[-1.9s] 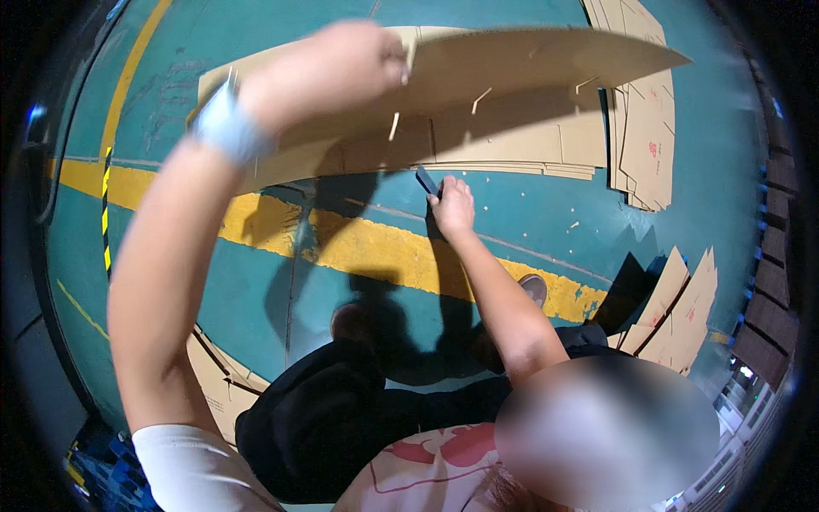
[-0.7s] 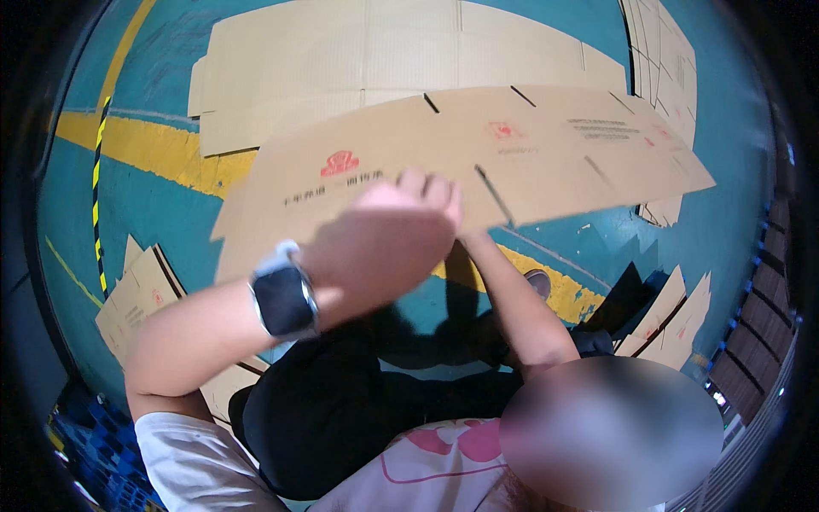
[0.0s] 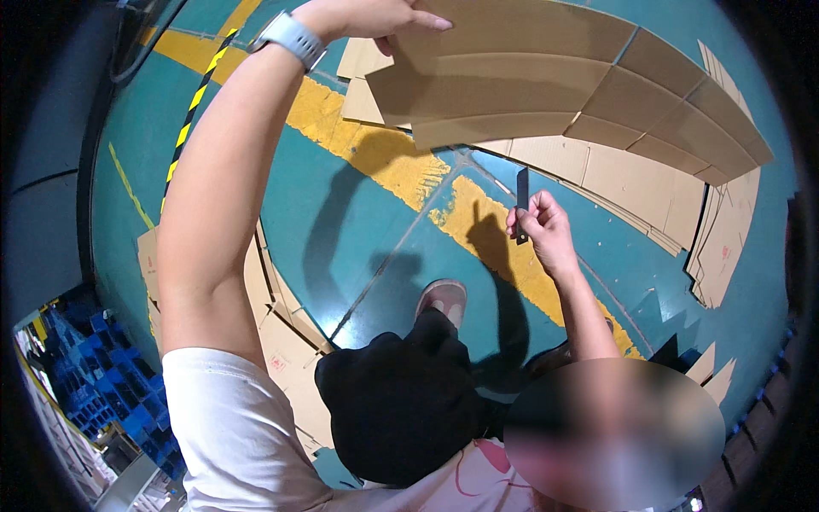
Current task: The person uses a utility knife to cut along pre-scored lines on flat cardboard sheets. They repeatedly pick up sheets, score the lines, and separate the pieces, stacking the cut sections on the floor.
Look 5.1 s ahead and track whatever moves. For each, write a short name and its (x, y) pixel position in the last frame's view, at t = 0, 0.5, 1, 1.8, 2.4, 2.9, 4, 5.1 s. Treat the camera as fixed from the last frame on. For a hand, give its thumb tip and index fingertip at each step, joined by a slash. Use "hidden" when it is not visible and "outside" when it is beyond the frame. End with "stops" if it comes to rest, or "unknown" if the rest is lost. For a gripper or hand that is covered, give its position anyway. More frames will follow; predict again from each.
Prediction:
printed brown cardboard sheet: (576, 83) (581, 127) (734, 245) (735, 263) (774, 303) (745, 257) (735, 193) (734, 225)
printed brown cardboard sheet: (563, 156) (563, 156) (563, 156) (563, 156) (563, 156) (563, 156) (602, 138) (640, 166)
utility knife blade: (522, 202) (653, 239) (751, 300) (668, 296) (659, 298) (651, 301) (651, 301) (644, 299)
left hand: (451, 27)/(436, 36) (547, 36)/(528, 50) (748, 195)/(731, 157) (758, 220)/(748, 208) unknown
right hand: (518, 210)/(529, 216) (658, 255)/(663, 261) (741, 298)/(751, 298) (666, 301)/(667, 303) (746, 321)/(745, 311) (722, 311)/(722, 312) (699, 203)/(704, 193) (629, 308)/(635, 310)

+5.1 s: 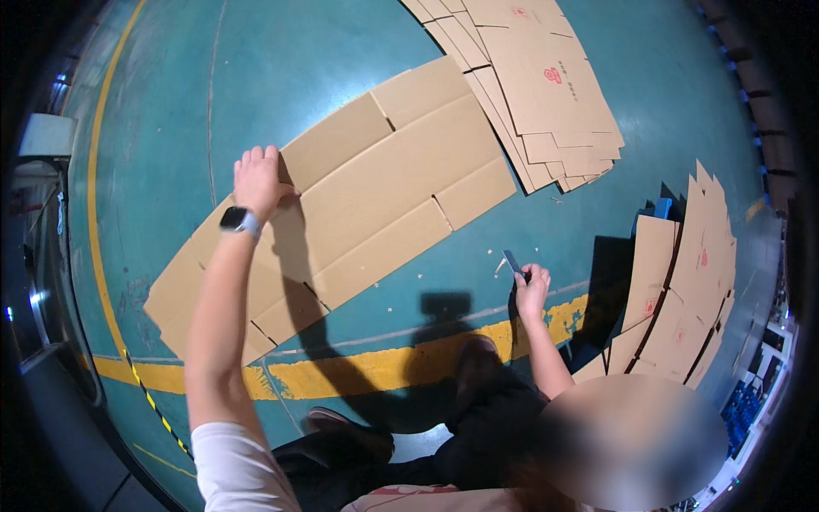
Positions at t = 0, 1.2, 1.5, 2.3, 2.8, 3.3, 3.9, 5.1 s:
printed brown cardboard sheet: (352, 205) (307, 220) (306, 219) (296, 224) (292, 225) (293, 227) (294, 216) (284, 218)
utility knife blade: (514, 265) (368, 139) (366, 137) (366, 138) (371, 139) (377, 140) hidden (418, 209)
left hand: (287, 192)/(271, 162) (359, 105)/(343, 94) (358, 102)/(344, 92) (357, 102)/(343, 101) (357, 103)/(345, 102) (361, 103)/(351, 104) (358, 107)/(359, 110) (359, 111)/(362, 98)
right hand: (517, 276)/(525, 271) (380, 157)/(388, 149) (377, 154)/(385, 145) (375, 150)/(384, 141) (389, 160)/(395, 154) (391, 157)/(398, 150) (388, 157)/(401, 150) (364, 112)/(365, 122)

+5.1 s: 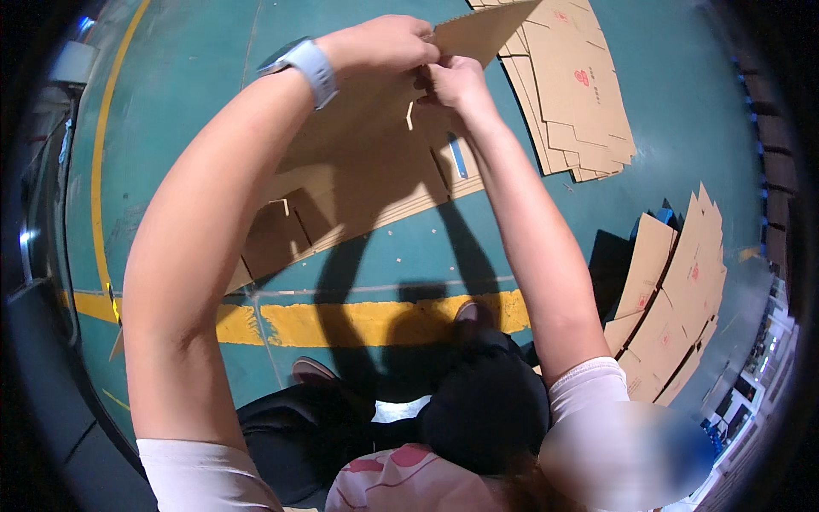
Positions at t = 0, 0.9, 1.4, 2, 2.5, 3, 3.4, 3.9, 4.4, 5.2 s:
printed brown cardboard sheet: (352, 118) (331, 122) (257, 157) (217, 219) (215, 238) (216, 241) (217, 240) (215, 225) (217, 229) (207, 235)
utility knife blade: (457, 155) (456, 143) (451, 151) (226, 206) (217, 207) (224, 206) (233, 209) (334, 199) hidden hidden
left hand: (424, 57)/(424, 50) (350, 68)/(324, 70) (199, 181)/(197, 178) (200, 167)/(194, 163) (197, 174)/(192, 172) (199, 179)/(195, 176) (203, 177)/(198, 174) (215, 181)/(215, 170) (219, 187)/(223, 169) (210, 190)/(210, 184)
right hand: (419, 64)/(417, 74) (432, 160)/(446, 151) (457, 160)/(465, 161) (253, 210)/(245, 198) (243, 210)/(234, 199) (248, 207)/(242, 199) (257, 217)/(253, 210) (347, 205)/(345, 195) (251, 205)/(256, 201) (245, 201)/(247, 200)

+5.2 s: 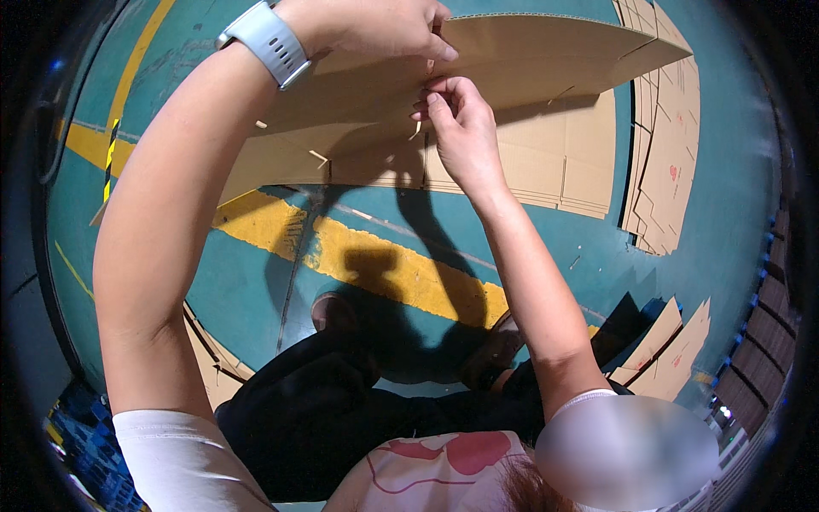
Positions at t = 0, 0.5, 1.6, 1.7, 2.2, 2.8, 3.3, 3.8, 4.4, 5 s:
printed brown cardboard sheet: (384, 96) (382, 92) (393, 107) (392, 104) (422, 79) (406, 80) (395, 86) (356, 108) (337, 113) (331, 118)
utility knife blade: hidden hidden (480, 149) (478, 150) (465, 145) (467, 145) (461, 141) (375, 99) (363, 95) (366, 93)
left hand: (455, 54)/(429, 47) (460, 54)/(441, 54) (357, 81)/(319, 78) (336, 83)/(306, 83) (384, 33)/(357, 27) (356, 31)/(334, 27) (356, 33)/(336, 31) (360, 33)/(336, 30) (364, 36)/(350, 32) (358, 38)/(349, 31)
right hand: (430, 94)/(426, 93) (432, 81)/(429, 95) (488, 162)/(499, 160) (487, 162)/(498, 160) (475, 159)/(483, 159) (464, 159)/(476, 157) (461, 156)/(470, 156) (385, 130)/(391, 106) (368, 112)/(380, 98) (373, 118)/(384, 99)

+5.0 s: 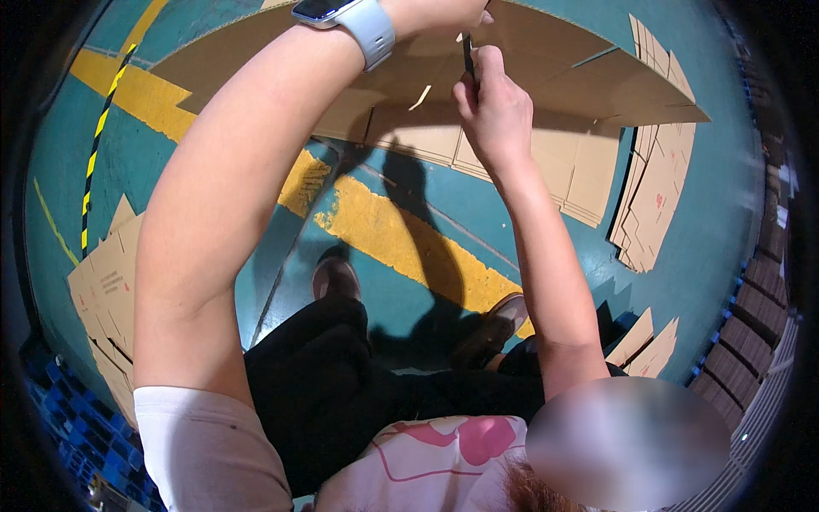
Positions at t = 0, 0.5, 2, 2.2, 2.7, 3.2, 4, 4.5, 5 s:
printed brown cardboard sheet: (429, 70) (430, 75) (437, 66) (426, 57) (430, 72) (471, 73) (454, 96) (414, 65) (618, 167)
utility knife blade: (468, 60) (468, 66) hidden hidden hidden (474, 147) (495, 173) (478, 63) (726, 212)
left hand: (484, 16)/(471, 7) (487, 20)/(477, 9) (487, 48)/(477, 50) (484, 39)/(478, 39) (487, 52)/(489, 47) (483, 39)/(457, 29) (246, 125)/(321, 106) (326, 72)/(365, 78) (627, 143)/(632, 133)
right hand: (458, 84)/(478, 71) (459, 94)/(477, 83) (452, 61)/(453, 72) (454, 47)/(441, 65) (456, 51)/(448, 62) (441, 163)/(441, 155) (476, 174)/(478, 178) (472, 60)/(467, 58) (717, 213)/(712, 214)

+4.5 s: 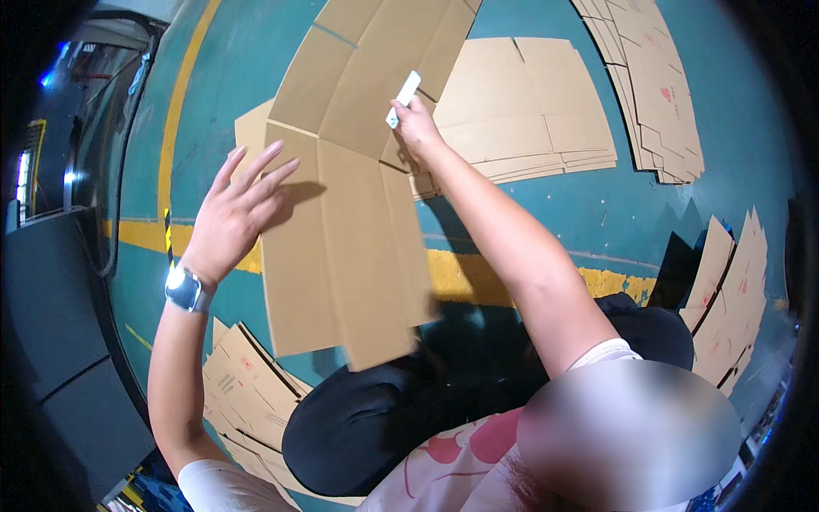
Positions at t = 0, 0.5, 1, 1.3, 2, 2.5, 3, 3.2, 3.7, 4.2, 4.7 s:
printed brown cardboard sheet: (358, 134) (541, 106) (570, 87) (586, 92) (596, 105) (596, 110) (596, 110) (593, 109) stops
utility knife blade: (403, 97) (708, 54) (642, 113) (642, 108) (657, 121) (643, 108) stops
left hand: (266, 208)/(287, 199) (528, 78)/(531, 62) (550, 65)/(553, 59) (578, 78)/(575, 72) (630, 91)/(619, 77) (631, 91)/(619, 77) (631, 90)/(617, 77) (630, 88)/(617, 73) stops
right hand: (396, 99)/(393, 99) (696, 62)/(696, 68) (641, 132)/(650, 123) (638, 123)/(647, 113) (654, 137)/(660, 133) (649, 111)/(647, 109) (647, 108)/(645, 105) (643, 108)/(642, 105) (641, 112)/(642, 111) (639, 105)/(638, 102) (642, 109)/(642, 108)

